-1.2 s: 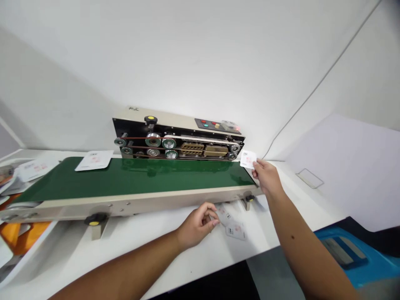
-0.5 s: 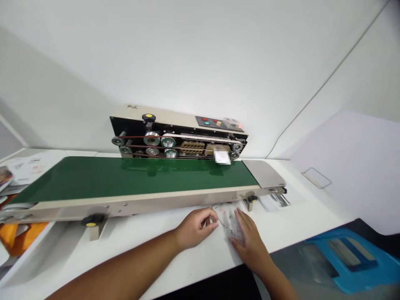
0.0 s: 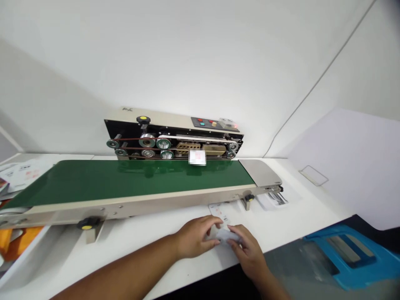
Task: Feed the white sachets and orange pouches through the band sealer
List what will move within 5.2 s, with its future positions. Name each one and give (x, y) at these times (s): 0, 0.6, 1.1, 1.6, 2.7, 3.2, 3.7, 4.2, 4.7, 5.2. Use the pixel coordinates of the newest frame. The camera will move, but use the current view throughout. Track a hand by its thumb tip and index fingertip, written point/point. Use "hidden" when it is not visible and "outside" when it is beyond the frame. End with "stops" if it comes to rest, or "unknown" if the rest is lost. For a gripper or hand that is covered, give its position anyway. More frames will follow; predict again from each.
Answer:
white sachet: (224, 234) (218, 233) (252, 159) (230, 158) stops
white sachet: (217, 212) (217, 212) (217, 212) (217, 212) (220, 217) (221, 221) (222, 216) (246, 158) (243, 159) (226, 158)
left hand: (217, 245)/(223, 228) (215, 232)/(214, 222) (214, 231)/(217, 217) (214, 234)/(217, 231) (211, 228)/(216, 207) (212, 224)/(215, 208) (217, 220)/(210, 223) (215, 240)/(216, 222) (212, 236)/(211, 213) (214, 241)/(210, 242)
right hand: (231, 240)/(226, 229) (223, 231)/(219, 228) (255, 164)/(254, 163) (254, 174)/(252, 169) (225, 218)/(223, 208) (225, 221)/(223, 214) (229, 226)/(225, 221) (249, 161)/(250, 163) (246, 159)/(247, 159) (238, 198)/(233, 193)

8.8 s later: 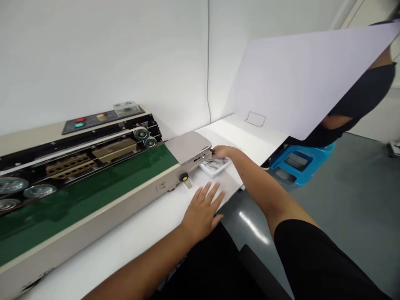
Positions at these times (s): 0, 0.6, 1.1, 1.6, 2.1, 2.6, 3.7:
left hand: (220, 215)/(225, 193) (221, 195)/(224, 182) (220, 195)/(224, 185) (219, 193)/(222, 186) (217, 187)/(216, 169) stops
right hand: (208, 162)/(213, 160) (206, 164)/(203, 159) (207, 167)/(204, 163) (209, 162)/(215, 160) (207, 158)/(208, 160) (210, 170)/(208, 167) (213, 155)/(211, 149)

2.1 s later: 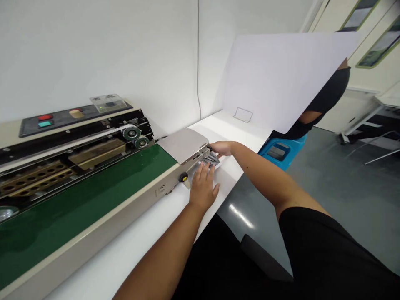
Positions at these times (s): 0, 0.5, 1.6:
right hand: (204, 156)/(204, 157) (208, 167)/(204, 164) (210, 152)/(205, 147)

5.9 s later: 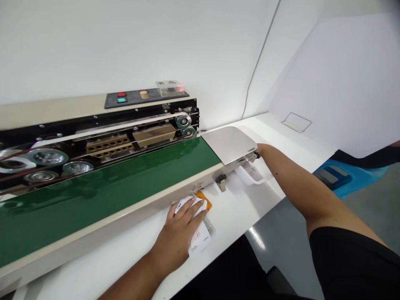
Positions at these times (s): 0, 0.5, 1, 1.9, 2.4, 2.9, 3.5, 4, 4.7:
stack of white sachets and orange pouches: (196, 220) (196, 220) (196, 220) (196, 220) (196, 220) (196, 220) (196, 220) (196, 220) (190, 236)
small bunch of white sachets: hidden hidden (258, 171) (257, 173) (274, 159) (215, 213) (223, 214) stops
white sachet: hidden hidden hidden hidden hidden hidden (235, 219) (194, 207) hidden
left hand: (190, 231)/(208, 210) (189, 231)/(207, 211) (188, 232)/(206, 211) (192, 232)/(207, 211) (193, 229)/(202, 210) (195, 227)/(199, 225) (188, 228)/(200, 217) (193, 228)/(202, 217) (194, 237)/(207, 232)
right hand: (236, 152)/(235, 151) (243, 160)/(237, 154) unknown

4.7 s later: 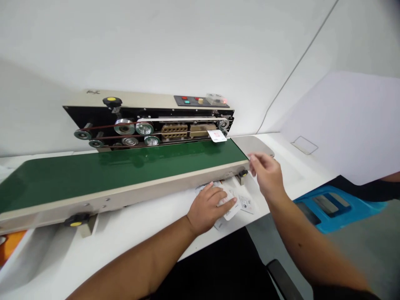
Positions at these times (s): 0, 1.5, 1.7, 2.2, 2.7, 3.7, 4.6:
stack of white sachets and orange pouches: (219, 204) (207, 194) stops
white sachet: hidden hidden hidden (229, 210) (223, 195) (245, 141) (77, 156)
left hand: (223, 204)/(235, 201) (229, 237)/(228, 219) (232, 234)/(226, 217) (234, 219)/(228, 218) (219, 195)/(217, 194) (224, 205)/(227, 207) (225, 207)/(226, 210)

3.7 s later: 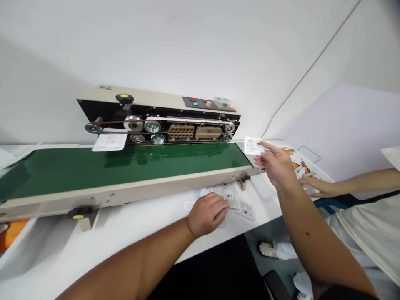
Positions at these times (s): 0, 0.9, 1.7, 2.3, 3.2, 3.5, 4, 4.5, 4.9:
white sachet: (254, 146) (91, 146) (91, 146) (91, 146) (91, 146) (91, 146) hidden hidden hidden
white sachet: hidden hidden (254, 197) (245, 185) (226, 136) stops
white plastic bin of orange pouches: (302, 169) (302, 169) (302, 169) (302, 169) (302, 169) (303, 165) (303, 167) (297, 172) (299, 180)
left hand: (226, 208)/(229, 211) (227, 211)/(227, 213) (232, 214)/(231, 204) (229, 211)/(235, 194) (227, 212)/(230, 208) (227, 209)/(226, 213) (226, 209)/(225, 212) (225, 206)/(225, 203) (226, 212)/(227, 193)
right hand: (261, 154)/(259, 144) (253, 187)/(251, 181) (252, 206)/(251, 203) (244, 196)/(242, 190) (295, 149)/(297, 144) (295, 174)/(297, 175) (298, 176)/(298, 178) (293, 186)/(293, 185) (267, 212)/(264, 201)

